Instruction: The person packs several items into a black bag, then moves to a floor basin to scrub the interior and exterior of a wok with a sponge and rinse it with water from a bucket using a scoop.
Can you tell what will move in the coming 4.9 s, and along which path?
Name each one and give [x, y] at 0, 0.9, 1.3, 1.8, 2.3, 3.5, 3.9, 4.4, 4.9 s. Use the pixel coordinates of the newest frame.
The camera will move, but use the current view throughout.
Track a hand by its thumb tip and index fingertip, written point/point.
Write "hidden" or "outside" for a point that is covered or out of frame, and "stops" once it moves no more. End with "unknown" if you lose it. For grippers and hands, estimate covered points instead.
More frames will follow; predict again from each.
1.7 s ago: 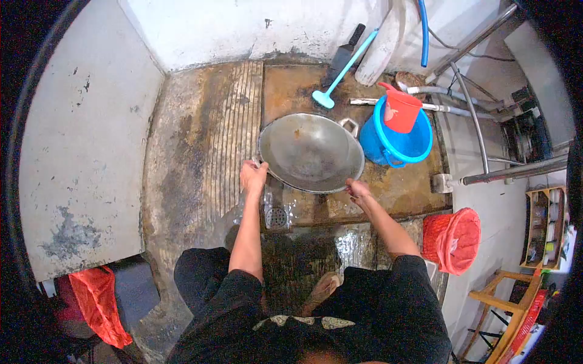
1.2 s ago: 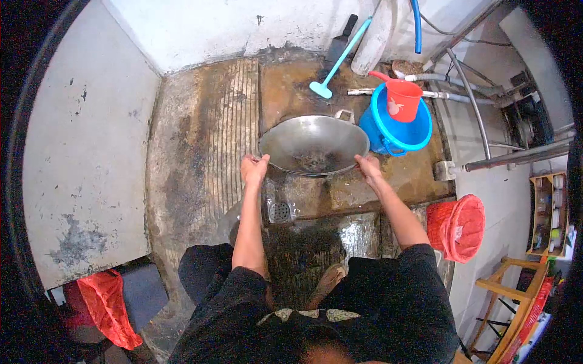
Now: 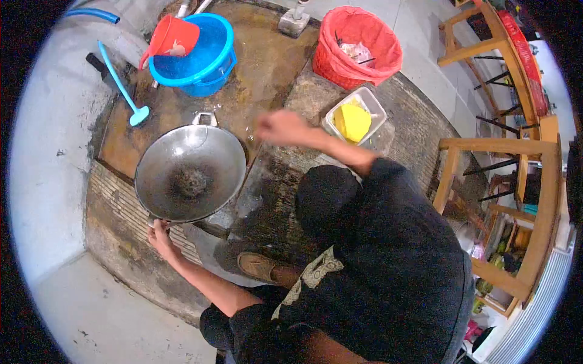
large metal wok: [190, 174] [198, 167] [195, 166] [180, 162] [181, 160] [160, 159] [163, 179] [187, 162] [187, 162]
yellow sponge: [352, 122] [348, 127] [348, 122] [354, 118] [354, 124] [336, 82] [186, 136] [194, 144] [184, 192]
left hand: [155, 219]/[157, 219] [182, 223]/[185, 226] [175, 216]/[177, 217] [132, 175]/[140, 171] [122, 167]/[131, 158] [133, 152]/[133, 162] [129, 207]/[133, 213] [177, 215]/[172, 214] [165, 214]/[168, 213]
right hand: [265, 134]/[271, 129] [339, 123]/[344, 117] [339, 115]/[343, 109] [349, 110]/[350, 107] [341, 126]/[343, 122] [338, 61]/[327, 66] [181, 124]/[186, 127] [198, 140]/[185, 134] [193, 199]/[179, 188]

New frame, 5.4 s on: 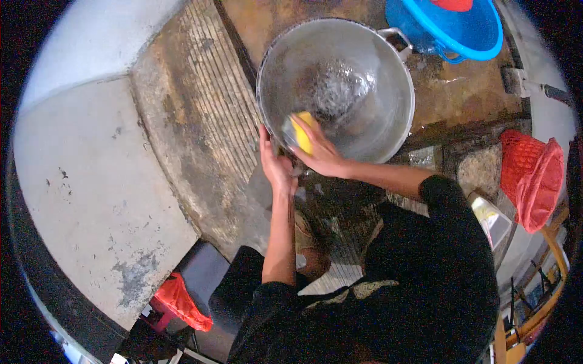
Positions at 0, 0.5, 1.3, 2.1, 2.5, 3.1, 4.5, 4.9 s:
large metal wok: [335, 93] [335, 93] [337, 90] [342, 85] [343, 88] [341, 89] [345, 85] [346, 80]
yellow sponge: [302, 132] [290, 118] [309, 105] [363, 49] [338, 64] [301, 121] [353, 121] [299, 94]
left hand: [265, 139]/[261, 125] [262, 134]/[263, 120] [258, 126]/[261, 112] [263, 104]/[256, 82] [268, 107]/[258, 84] [228, 107]/[244, 91] [267, 98]/[248, 72] [267, 95]/[251, 68]
right hand: [296, 147]/[298, 114] [286, 132]/[282, 102] [305, 114]/[304, 89] [349, 68]/[343, 48] [319, 87]/[321, 63] [285, 131]/[281, 105] [350, 136]/[339, 112] [296, 110]/[292, 82]

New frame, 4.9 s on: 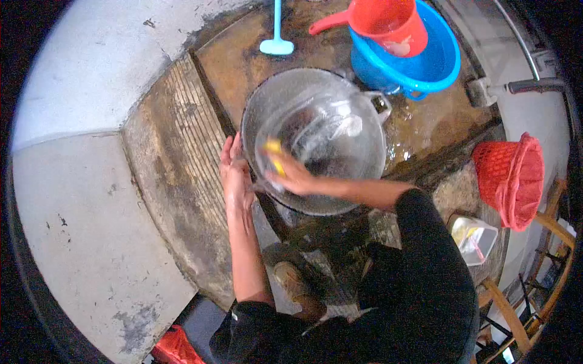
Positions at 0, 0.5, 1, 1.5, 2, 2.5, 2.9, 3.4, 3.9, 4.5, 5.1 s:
large metal wok: [313, 141] [312, 143] [315, 146] [320, 147] [328, 152] [331, 153] [327, 155] [324, 155] [326, 154] [319, 158] [317, 154]
yellow sponge: [274, 158] [262, 109] [251, 107] [254, 118] [311, 176] [342, 123] [325, 195] [295, 197] [300, 164] [282, 153] [265, 149]
left hand: [246, 164]/[231, 138] [246, 170]/[237, 143] [245, 162]/[221, 140] [248, 174]/[239, 149] [262, 182]/[250, 160] [268, 191]/[257, 169] [262, 191]/[247, 171] [255, 188]/[243, 172] [260, 189]/[245, 171] [248, 190]/[236, 172] [244, 193]/[236, 178]
right hand: [273, 173]/[267, 147] [257, 123]/[255, 98] [254, 121]/[246, 102] [260, 133]/[250, 112] [306, 187]/[306, 164] [337, 140]/[331, 120] [329, 208]/[312, 191] [294, 215]/[284, 193] [296, 180]/[294, 155] [283, 168]/[278, 146] [261, 169]/[258, 142]

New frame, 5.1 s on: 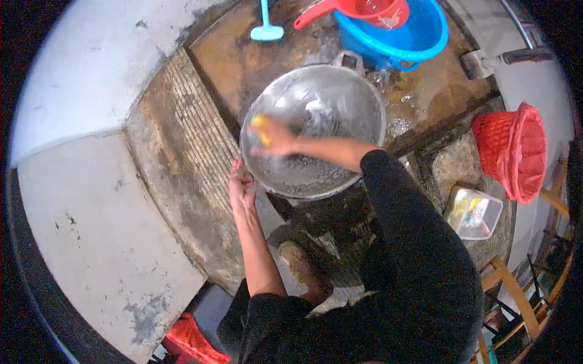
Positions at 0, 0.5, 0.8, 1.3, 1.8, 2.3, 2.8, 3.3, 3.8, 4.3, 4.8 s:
large metal wok: [312, 131] [303, 121] [285, 132] [318, 184] [286, 166] [252, 147] [243, 129] [248, 132] [247, 134] [252, 151] [236, 153]
yellow sponge: [261, 129] [307, 165] [293, 62] [481, 145] [469, 217] [476, 211] [477, 226] [470, 206] [502, 227] [505, 184] [186, 157]
left hand: [243, 173]/[235, 160] [217, 152]/[218, 140] [151, 151]/[168, 159] [169, 159]/[181, 202] [158, 149]/[192, 167] [138, 136]/[160, 137] [144, 127]/[149, 124] [145, 127]/[149, 129] [145, 129]/[147, 129] [145, 147]/[157, 152] [139, 158]/[158, 163]
right hand: [258, 149]/[254, 123] [323, 181]/[300, 167] [293, 127]/[268, 111] [467, 166]/[468, 122] [463, 233]/[472, 205] [473, 217]/[479, 196] [472, 233]/[484, 204] [461, 217]/[474, 199] [500, 232]/[511, 215] [509, 193]/[515, 172] [203, 143]/[184, 121]

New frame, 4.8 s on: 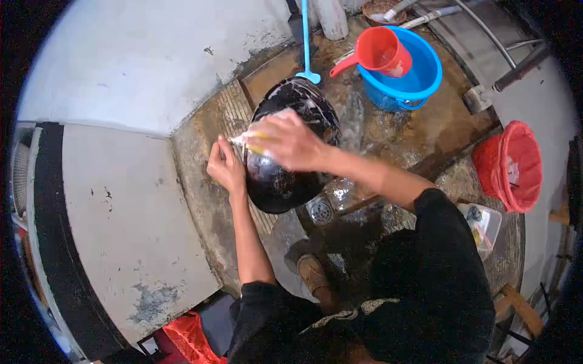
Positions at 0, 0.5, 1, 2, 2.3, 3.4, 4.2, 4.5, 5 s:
large metal wok: [290, 150] [291, 158] [292, 163] [303, 157] [264, 144] [284, 151] [274, 167] [290, 167] [296, 162]
yellow sponge: [260, 142] [275, 95] [283, 80] [285, 83] [328, 103] [276, 199] [298, 94] [317, 172] [486, 220]
left hand: [222, 137]/[231, 147] [217, 160]/[225, 173] [239, 215]/[247, 226] [247, 169]/[253, 168] [199, 201]/[202, 195] [226, 188]/[220, 175] [218, 188]/[222, 176] [227, 186]/[230, 173] [224, 168]/[224, 157]
right hand: [272, 136]/[264, 118] [269, 107]/[272, 98] [271, 90]/[279, 87] [286, 82]/[292, 74] [316, 81]/[307, 84] [272, 192]/[248, 171] [288, 103]/[288, 95] [312, 170]/[312, 143] [483, 211]/[494, 206]

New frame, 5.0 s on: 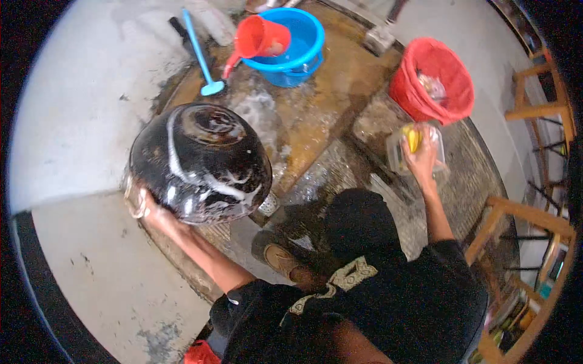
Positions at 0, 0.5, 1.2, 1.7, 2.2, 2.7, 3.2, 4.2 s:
large metal wok: [200, 163] [186, 170] [210, 144] [231, 121] [225, 127] [229, 135] [226, 136] [207, 163]
red plastic water scoop: [261, 38] [261, 38] [273, 31] [234, 36] [165, 48] [173, 76] [172, 93] [264, 45]
left hand: [143, 189]/[145, 183] [145, 189]/[139, 188] [160, 148]/[147, 148] [186, 97]/[175, 97] [179, 95]/[168, 91] [178, 97]/[161, 111] [174, 100]/[159, 114] [168, 144]/[169, 133]
right hand: [407, 133]/[417, 124] [221, 64]/[224, 75] [277, 50]/[288, 51] [244, 55]/[248, 61] [180, 76]/[184, 74] [179, 92]/[184, 85] [170, 101]/[171, 91] [272, 53]/[276, 59]

